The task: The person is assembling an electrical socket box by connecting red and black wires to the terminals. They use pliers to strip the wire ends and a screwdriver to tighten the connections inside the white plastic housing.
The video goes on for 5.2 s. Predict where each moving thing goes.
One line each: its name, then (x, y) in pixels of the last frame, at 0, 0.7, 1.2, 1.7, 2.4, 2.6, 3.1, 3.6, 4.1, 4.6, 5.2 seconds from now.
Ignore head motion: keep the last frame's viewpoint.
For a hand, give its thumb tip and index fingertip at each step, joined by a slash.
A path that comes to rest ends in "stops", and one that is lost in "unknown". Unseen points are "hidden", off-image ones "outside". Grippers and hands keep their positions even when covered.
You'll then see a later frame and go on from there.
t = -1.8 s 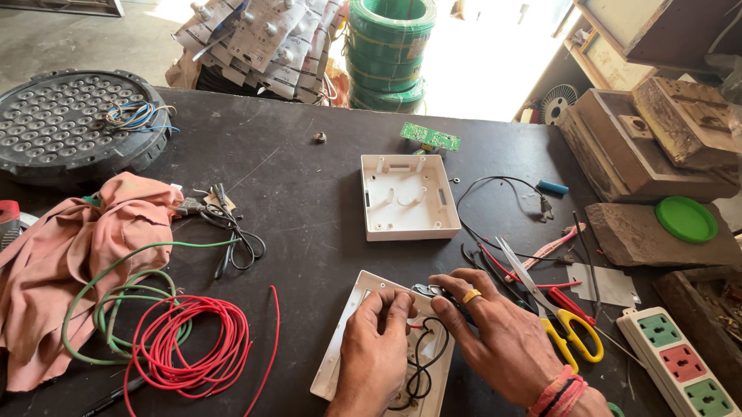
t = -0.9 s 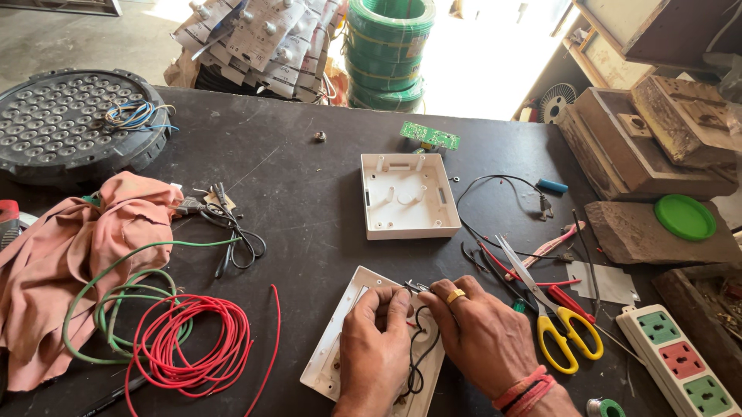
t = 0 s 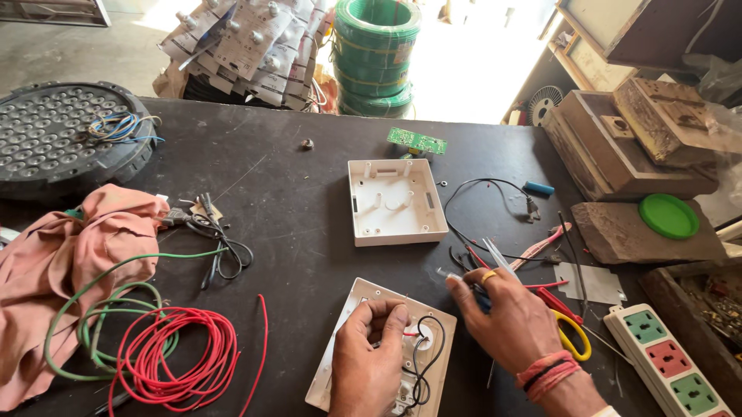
white switch and socket plate: (383, 353) (383, 358) (386, 358) (386, 357) (396, 357) (397, 357) (403, 361) (406, 356) (416, 354) (400, 348) (404, 344)
blue-handled wire cutter pliers: (473, 290) (491, 295) stops
short red wire: (412, 335) (411, 336) hidden hidden hidden hidden hidden hidden hidden (413, 308) (413, 308)
left hand: (404, 307)/(405, 311) (404, 306)/(404, 308) (405, 307)/(404, 307) (403, 311)/(408, 309) (399, 310)/(409, 308) (398, 312)/(407, 309) (355, 321)/(346, 293) (353, 345)/(332, 279) (405, 323)/(397, 296) (392, 315)/(382, 296) (364, 322)/(352, 271)
right hand: (453, 284)/(470, 280) (416, 323)/(408, 303) (416, 331)/(408, 301) (414, 332)/(412, 314) (416, 330)/(411, 310) (418, 331)/(412, 311) (416, 323)/(411, 308) (416, 325)/(413, 311) (429, 313)/(422, 305) (449, 291)/(438, 280) (555, 292)/(564, 282)

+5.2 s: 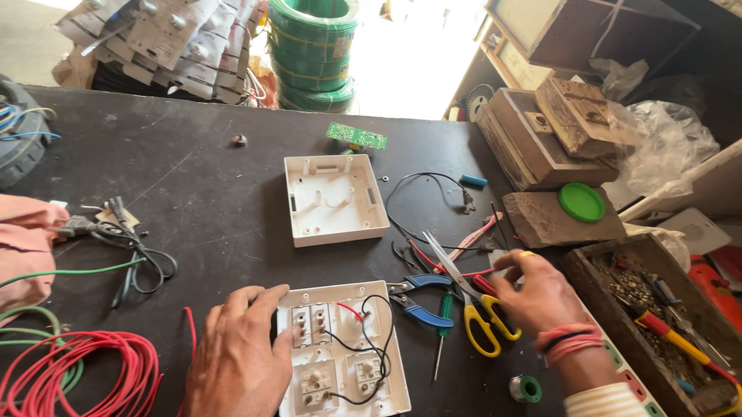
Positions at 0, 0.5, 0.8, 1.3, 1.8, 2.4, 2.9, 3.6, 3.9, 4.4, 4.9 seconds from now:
white switch and socket plate: (340, 352) (340, 353) (341, 364) (341, 367) (341, 367) (344, 364) (345, 363) (343, 361) (343, 362) stops
red-handled screwdriver: (486, 285) (510, 237) (362, 283) (343, 290) (319, 304) (307, 321) (305, 327) (303, 318) (322, 301) (431, 283) (432, 292)
left hand: (296, 334)/(282, 280) (278, 336)/(268, 289) (295, 343)/(277, 296) (300, 346)/(282, 300) (300, 348)/(288, 308) (287, 343)/(298, 315) (286, 341)/(298, 313) (285, 340)/(301, 316) (291, 339)/(299, 311) (308, 339)/(300, 305) (328, 333)/(326, 307)
right hand: (487, 283)/(495, 273) (501, 253)/(510, 234) (380, 296)/(394, 253) (347, 308)/(358, 265) (330, 311)/(333, 272) (326, 307)/(318, 277) (330, 306)/(321, 279) (329, 304)/(317, 278) (363, 273)/(349, 253) (432, 276)/(430, 267) (350, 332)/(345, 310)

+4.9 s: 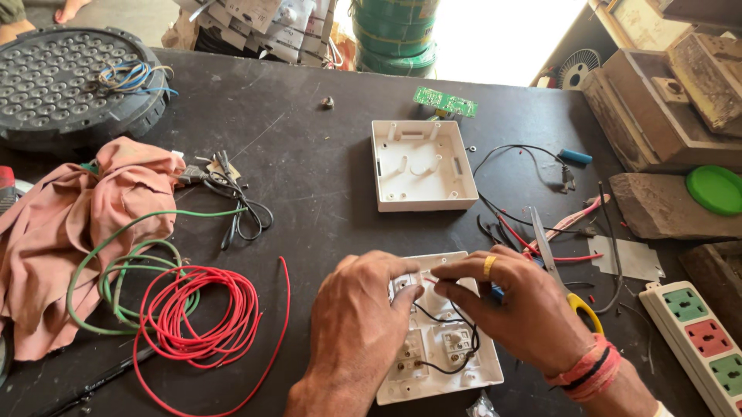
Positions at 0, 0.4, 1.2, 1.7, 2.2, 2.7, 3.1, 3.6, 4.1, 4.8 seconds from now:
short red wire: (431, 279) (425, 293) hidden hidden hidden hidden hidden hidden hidden hidden
left hand: (418, 291)/(415, 266) (411, 302)/(408, 279) (394, 301)/(400, 268) (395, 303)/(400, 268) (418, 290)/(414, 280) (412, 286)/(400, 299) (395, 276)/(387, 268) (412, 289)/(405, 286) (405, 284)/(401, 299) (412, 293)/(414, 282)
right hand: (439, 293)/(434, 271) (431, 302)/(430, 289) (430, 299)/(427, 282) (431, 295)/(430, 283) (435, 290)/(432, 284) (434, 294)/(429, 281) (437, 289)/(432, 276) (433, 291)/(430, 279) stops

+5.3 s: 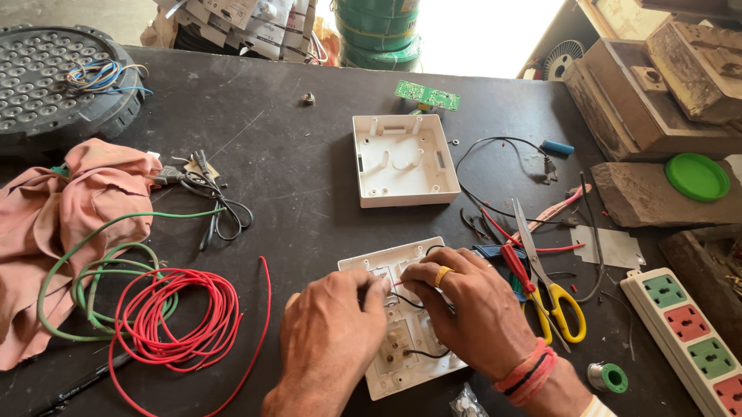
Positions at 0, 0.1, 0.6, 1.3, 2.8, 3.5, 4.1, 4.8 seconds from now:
left hand: (381, 286)/(373, 289) (374, 284)/(365, 272) (374, 296)/(362, 269) (378, 298)/(365, 270) (386, 284)/(383, 271) (388, 283)/(384, 269) (380, 285)/(380, 268) (376, 284)/(377, 263)
right hand: (413, 288)/(408, 273) (413, 282)/(409, 268) (416, 281)/(413, 269) (411, 279)/(413, 270) (408, 282)/(412, 274) (406, 284)/(408, 275) (404, 285)/(404, 271) (414, 271)/(413, 244)

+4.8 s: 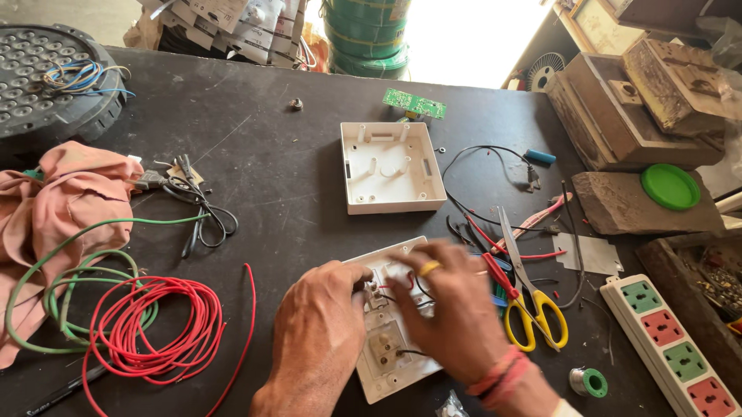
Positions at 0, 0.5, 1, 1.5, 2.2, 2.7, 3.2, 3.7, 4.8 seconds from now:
white switch and socket plate: (397, 319) (396, 318) (398, 322) (398, 333) (400, 333) (397, 332) (399, 334) (397, 335) (389, 335)
red-handled screwdriver: (497, 273) (491, 263) (439, 231) (414, 253) (409, 259) (395, 276) (389, 278) (387, 280) (391, 266)
left hand: (362, 292)/(364, 271) (361, 292)/(366, 270) (361, 293)/(362, 273) (354, 297)/(367, 282) stops
right hand: (400, 279)/(400, 252) (491, 276)/(502, 266) (446, 243)/(459, 190) (409, 266)/(418, 216) (400, 272)/(406, 224) (409, 268)/(399, 228) (404, 274)/(390, 230) (401, 273)/(389, 227) (392, 275)/(387, 228)

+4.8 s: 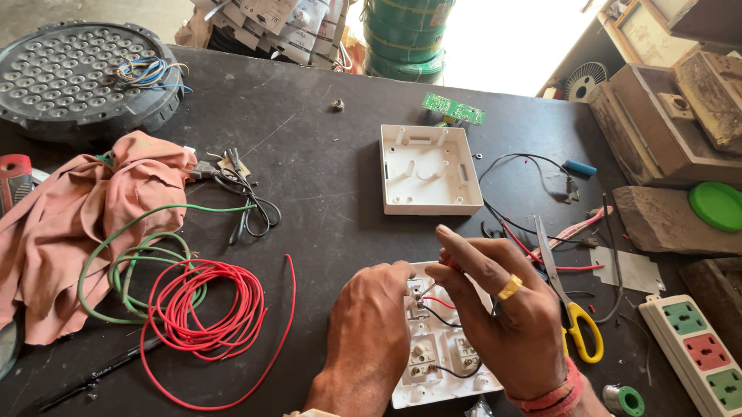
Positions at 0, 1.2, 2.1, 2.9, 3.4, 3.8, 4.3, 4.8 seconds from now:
red-handled screwdriver: (450, 263) (548, 244) (512, 279) stops
left hand: (395, 289)/(406, 282) (394, 286)/(390, 270) (376, 300)/(357, 252) (370, 291)/(351, 248) (349, 271)/(329, 243) (233, 273)/(217, 270) (306, 329)/(279, 310) (286, 275)/(274, 277)
right hand: (441, 273)/(440, 226) (529, 248)/(527, 233) (437, 313)/(446, 261) (475, 278)/(475, 266) (495, 260)/(489, 260) (511, 254)/(518, 256) (519, 255)/(523, 255) (528, 248)/(527, 243)

